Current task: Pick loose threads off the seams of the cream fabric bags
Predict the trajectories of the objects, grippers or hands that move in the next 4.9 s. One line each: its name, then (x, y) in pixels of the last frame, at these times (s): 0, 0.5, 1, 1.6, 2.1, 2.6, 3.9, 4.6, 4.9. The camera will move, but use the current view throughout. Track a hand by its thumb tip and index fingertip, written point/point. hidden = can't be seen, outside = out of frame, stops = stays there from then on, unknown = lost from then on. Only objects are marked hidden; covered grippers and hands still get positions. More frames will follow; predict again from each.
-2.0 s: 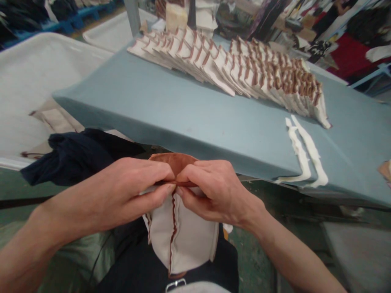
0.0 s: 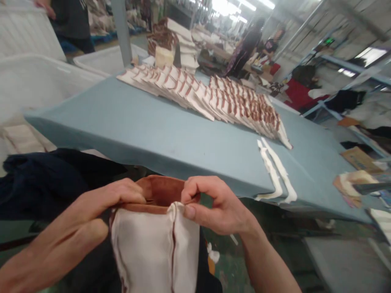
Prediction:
cream fabric bag with brown lining: (156, 240) (178, 239) (173, 238) (160, 246) (157, 252) (161, 247) (159, 220) (171, 227) (171, 221)
left hand: (127, 214)/(142, 213) (159, 214)/(159, 215) (159, 202)/(154, 214) (153, 207)/(150, 221) (151, 216)/(147, 225) (150, 210)/(143, 220) (153, 205)/(152, 205) (164, 210)/(160, 216) (167, 212)/(163, 218)
right hand: (178, 212)/(186, 213) (165, 206)/(174, 209) (161, 201)/(171, 204) (145, 219)/(165, 214) (141, 223)/(162, 216) (147, 209)/(151, 203) (164, 203)/(164, 207) (169, 205)/(171, 209) (169, 209)/(173, 213)

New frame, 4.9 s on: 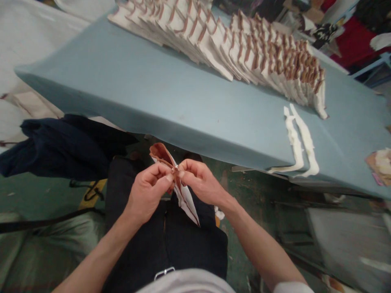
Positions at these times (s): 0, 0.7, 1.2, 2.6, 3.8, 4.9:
cream fabric bag with brown lining: (179, 186) (173, 181) (181, 179) (187, 186) (182, 196) (178, 196)
left hand: (174, 176)/(171, 183) (177, 197)/(180, 209) (180, 188)/(180, 199) (181, 183)/(183, 194) (179, 193)/(176, 203) (173, 186)/(171, 191)
right hand: (176, 174)/(181, 179) (188, 193)/(191, 195) (189, 185)/(190, 190) (195, 183)/(207, 192) (190, 187)/(191, 196) (183, 182)/(188, 182)

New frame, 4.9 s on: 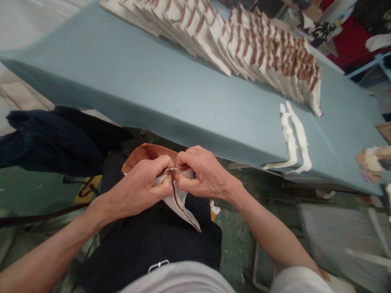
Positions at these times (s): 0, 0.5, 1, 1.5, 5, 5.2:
cream fabric bag with brown lining: (172, 189) (171, 188) (170, 179) (151, 166) (230, 157) (231, 159)
wide white tape strip: (290, 141) (290, 141) (290, 141) (290, 141) (266, 127) (262, 129)
left hand: (168, 179)/(166, 183) (174, 176)/(169, 186) (167, 166)/(167, 178) (160, 165)/(163, 174) (238, 164)/(225, 172) (237, 154)/(225, 157)
right hand: (178, 175)/(183, 175) (178, 174)/(181, 177) (172, 162)/(175, 160) (160, 171)/(168, 180) (260, 128)/(259, 129) (262, 128)/(263, 129)

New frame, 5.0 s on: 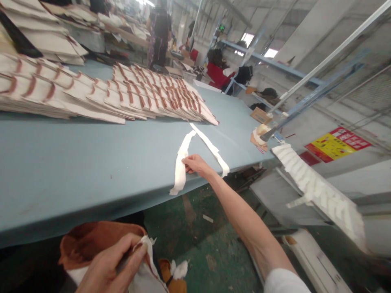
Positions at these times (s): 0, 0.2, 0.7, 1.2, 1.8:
cream fabric bag with brown lining: (113, 262) (116, 263) (133, 261) stops
wide white tape strip: (181, 160) (179, 164) (180, 163) (179, 164) (158, 161)
left hand: (145, 244)/(139, 261) (143, 228)/(137, 232) (159, 211)/(157, 210) (153, 211)/(153, 213) (136, 210)/(135, 214)
right hand: (177, 163)/(179, 162) (179, 163)/(182, 161) (195, 170)/(192, 175) (172, 187)/(171, 193) (132, 165)/(132, 175)

